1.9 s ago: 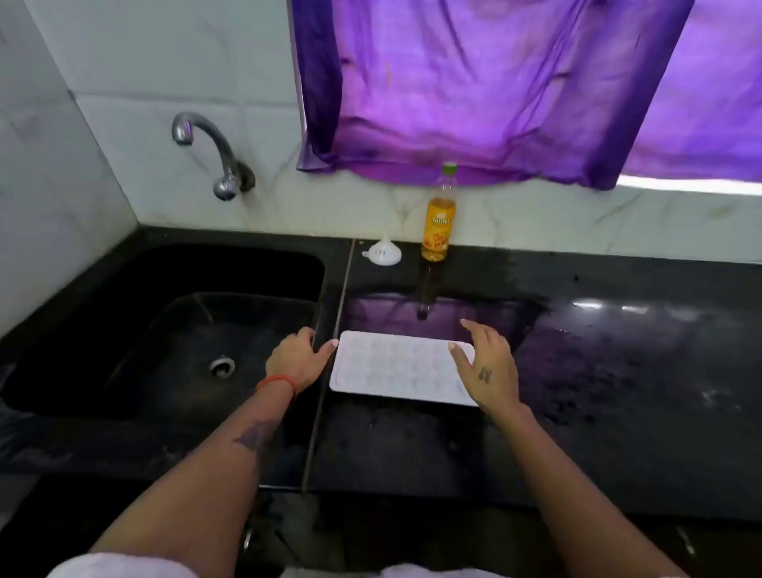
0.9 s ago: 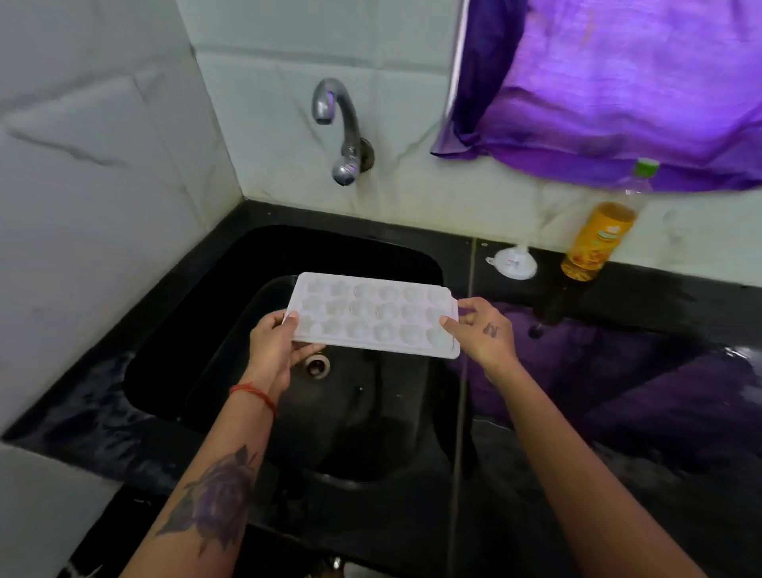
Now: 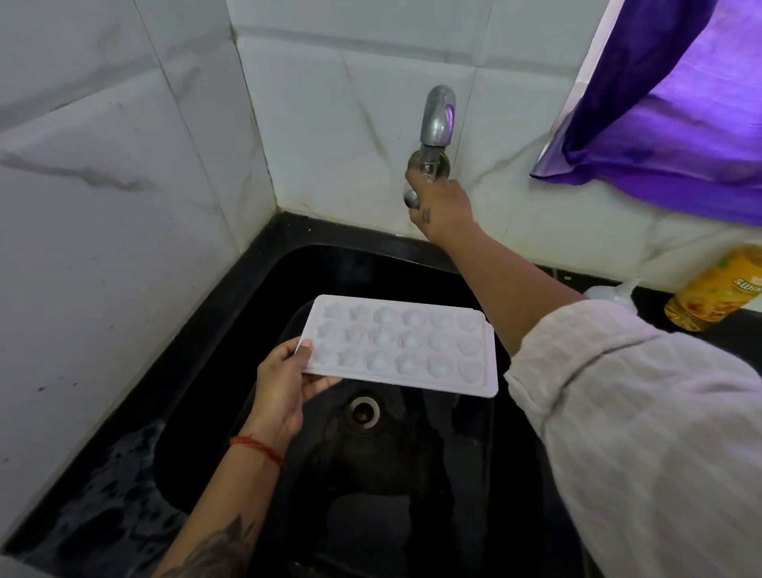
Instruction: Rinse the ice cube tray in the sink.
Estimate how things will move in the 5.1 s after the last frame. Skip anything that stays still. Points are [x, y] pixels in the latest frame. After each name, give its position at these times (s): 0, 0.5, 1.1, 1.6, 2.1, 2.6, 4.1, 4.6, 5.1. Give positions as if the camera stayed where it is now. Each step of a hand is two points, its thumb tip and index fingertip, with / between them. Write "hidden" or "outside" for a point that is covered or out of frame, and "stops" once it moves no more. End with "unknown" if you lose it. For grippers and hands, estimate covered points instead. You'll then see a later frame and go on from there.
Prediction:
white ice cube tray: [398, 344] [397, 363] [405, 346] [448, 328] [394, 297] [406, 316] [380, 320] [373, 325] [367, 330]
left hand: [308, 340]/[318, 341] [305, 351]/[314, 352] [325, 333]/[337, 327] [373, 315]/[376, 295] [341, 321]/[346, 327] [337, 290]/[340, 284] [300, 319]/[305, 313] [294, 310]/[298, 300] [290, 322]/[295, 314]
right hand: [423, 203]/[414, 183] [459, 317]/[473, 334] [484, 370]/[471, 337] [516, 345]/[530, 329] [435, 271]/[451, 241] [464, 337]/[476, 320] [446, 315]/[451, 282] [429, 217]/[436, 230] [412, 183]/[404, 189]

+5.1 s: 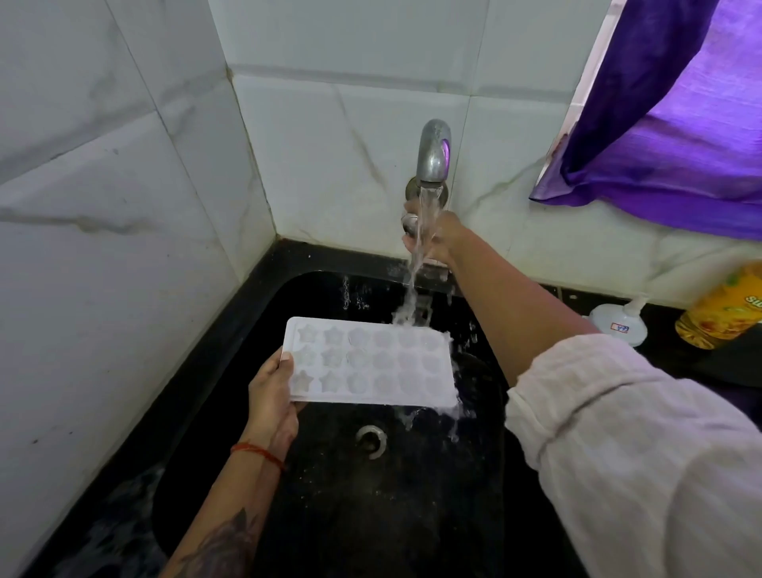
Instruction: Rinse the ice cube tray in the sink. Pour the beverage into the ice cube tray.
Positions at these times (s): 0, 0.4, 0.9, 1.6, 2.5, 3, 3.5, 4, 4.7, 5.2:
white ice cube tray: [370, 361] [378, 362] [373, 356] [396, 374] [428, 407] [413, 437] [418, 451] [619, 517] outside outside
left hand: [291, 356]/[296, 346] [294, 365]/[302, 356] [288, 362]/[296, 353] [326, 408]/[329, 399] [357, 433]/[340, 386] [337, 459]/[317, 408] [361, 480]/[325, 410] [480, 494]/[457, 449] outside/[634, 564] [760, 493]/[707, 414]
right hand: [410, 210]/[402, 215] [431, 246]/[428, 266] [402, 210]/[406, 221] [451, 359]/[449, 342] [542, 427]/[511, 398] [561, 470]/[515, 424] [550, 488]/[504, 449] [738, 540]/[752, 509] outside outside

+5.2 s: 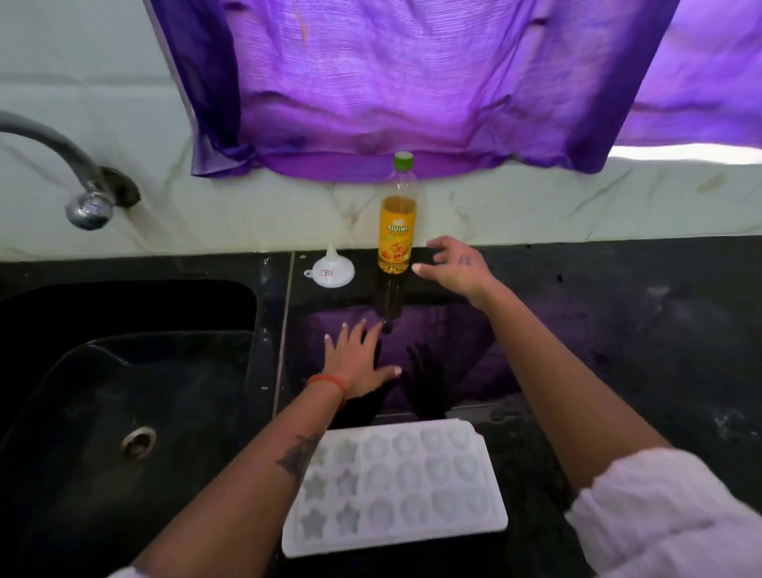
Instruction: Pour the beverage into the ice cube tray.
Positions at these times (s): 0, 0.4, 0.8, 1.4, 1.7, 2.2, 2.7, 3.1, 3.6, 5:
plastic beverage bottle with yellow label: [398, 222] [395, 220] [433, 265] [457, 341] [462, 343] [461, 344] [460, 345] [460, 345] [457, 345] [456, 338]
green bottle cap: [404, 161] [402, 161] [456, 200] [475, 278] [480, 282] [477, 283] [473, 275] [474, 274] [473, 276] [500, 399]
left hand: [399, 367]/[376, 321] [397, 372]/[374, 328] [395, 370]/[375, 329] [470, 364]/[443, 294] [499, 323]/[455, 278] [492, 323]/[460, 279] [493, 324]/[467, 277] [491, 325]/[468, 279] [485, 325]/[453, 273] [449, 377]/[428, 335]
right hand: [410, 268]/[428, 245] [377, 217]/[412, 201] [415, 265]/[448, 245] [452, 327]/[489, 275] [448, 266]/[478, 265] [451, 273]/[463, 261] [450, 279]/[473, 268] [453, 277]/[478, 273] [461, 284]/[454, 280] [483, 414]/[491, 380]

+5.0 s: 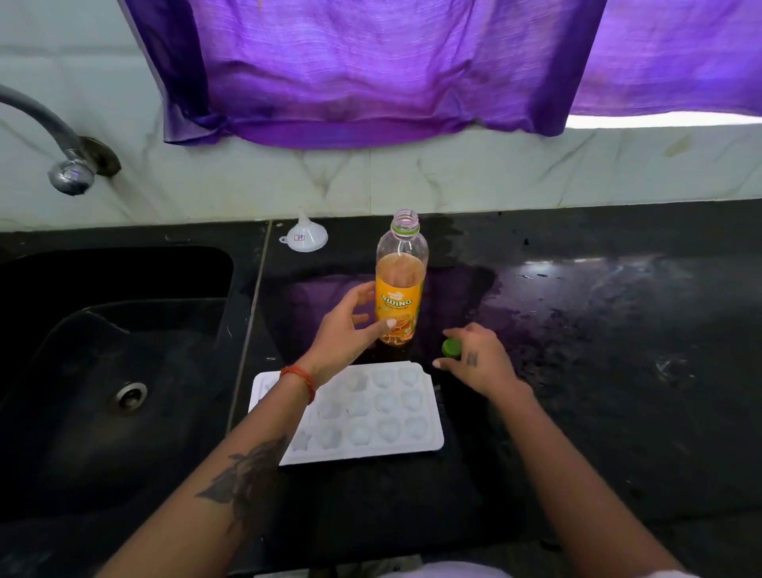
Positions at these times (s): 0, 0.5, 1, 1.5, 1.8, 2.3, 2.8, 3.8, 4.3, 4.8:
plastic beverage bottle with yellow label: [400, 284] [392, 278] [385, 268] [386, 276] [385, 279] [385, 279] [385, 279] [381, 285] [360, 323] [366, 320]
small white funnel: [306, 235] [306, 235] [309, 234] [307, 259] [289, 334] [285, 358] [260, 347] [262, 367] stops
left hand: [394, 320]/[379, 285] [311, 278]/[304, 258] [304, 221]/[302, 201] [292, 251]/[289, 249] [269, 322]/[278, 334] [236, 326]/[253, 345] [224, 356]/[228, 351] [229, 377]/[230, 374] [230, 376]/[230, 373] [223, 373]/[225, 370]
right hand: [435, 360]/[446, 331] [357, 289]/[427, 239] [367, 282]/[422, 241] [362, 290]/[423, 243] [354, 339]/[373, 318] [310, 352]/[307, 334] [313, 312]/[318, 305] [358, 302]/[389, 254] [350, 348]/[343, 292] [363, 339]/[341, 292]

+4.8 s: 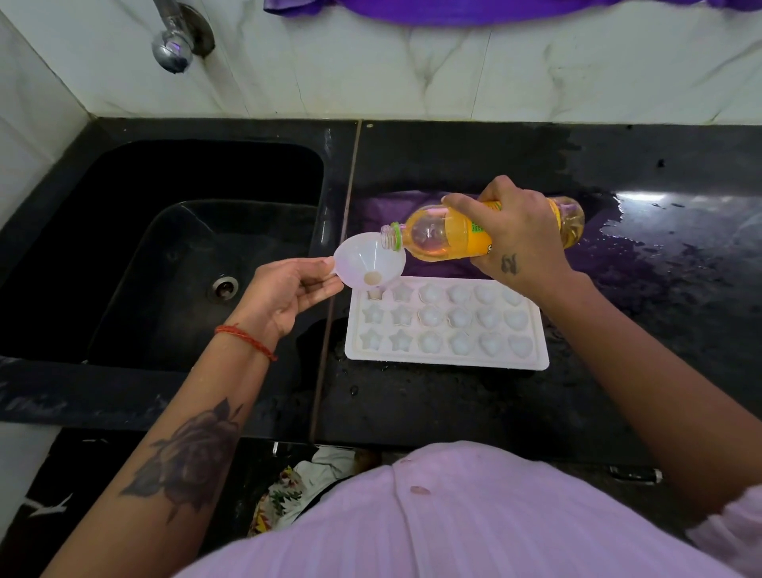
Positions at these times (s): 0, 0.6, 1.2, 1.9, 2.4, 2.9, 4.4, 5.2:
plastic beverage bottle with yellow label: [482, 230] [475, 232] [510, 246] [522, 250] [538, 251] [563, 260] [607, 276] [625, 279]
small white funnel: [369, 262] [368, 263] [397, 258] [404, 261] [421, 252] [434, 262] [470, 267] [493, 263]
left hand: [332, 267]/[334, 265] [331, 268]/[333, 264] [361, 260]/[361, 259] [366, 265]/[367, 260] [382, 256]/[384, 252] [398, 265]/[400, 261] [433, 266]/[436, 263] [454, 262]/[457, 259]
right hand: [474, 250]/[460, 194] [459, 259]/[457, 194] [493, 271]/[495, 206] [505, 267]/[499, 211] [519, 272]/[523, 207] [534, 275]/[538, 218] [585, 289]/[579, 231] [602, 292]/[606, 231]

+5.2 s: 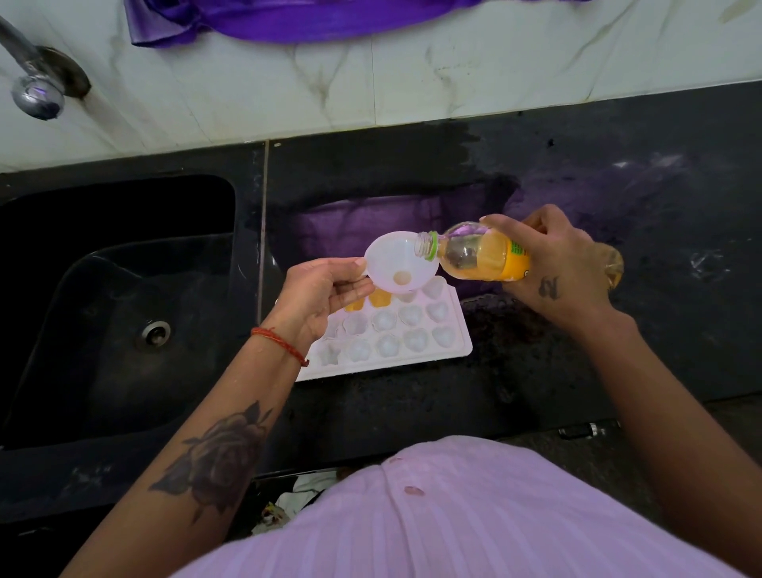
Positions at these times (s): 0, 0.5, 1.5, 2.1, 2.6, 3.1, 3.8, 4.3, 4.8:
plastic beverage bottle with yellow label: [519, 256] [533, 255] [557, 256] [566, 256] [535, 248] [428, 254] [403, 284] [406, 281] [407, 280]
small white funnel: [400, 262] [408, 262] [432, 256] [436, 258] [424, 253] [295, 280] [284, 310] stops
left hand: [364, 268]/[365, 265] [371, 267]/[373, 265] [395, 261]/[397, 259] [400, 261]/[400, 260] [385, 260]/[387, 257] [251, 298]/[254, 292] [246, 324]/[247, 320] stops
right hand: [504, 272]/[494, 215] [516, 271]/[502, 217] [539, 270]/[530, 211] [545, 268]/[534, 213] [525, 276]/[521, 203] [418, 293]/[410, 212] [400, 300]/[366, 247] [399, 293]/[364, 246] [399, 291]/[364, 245]

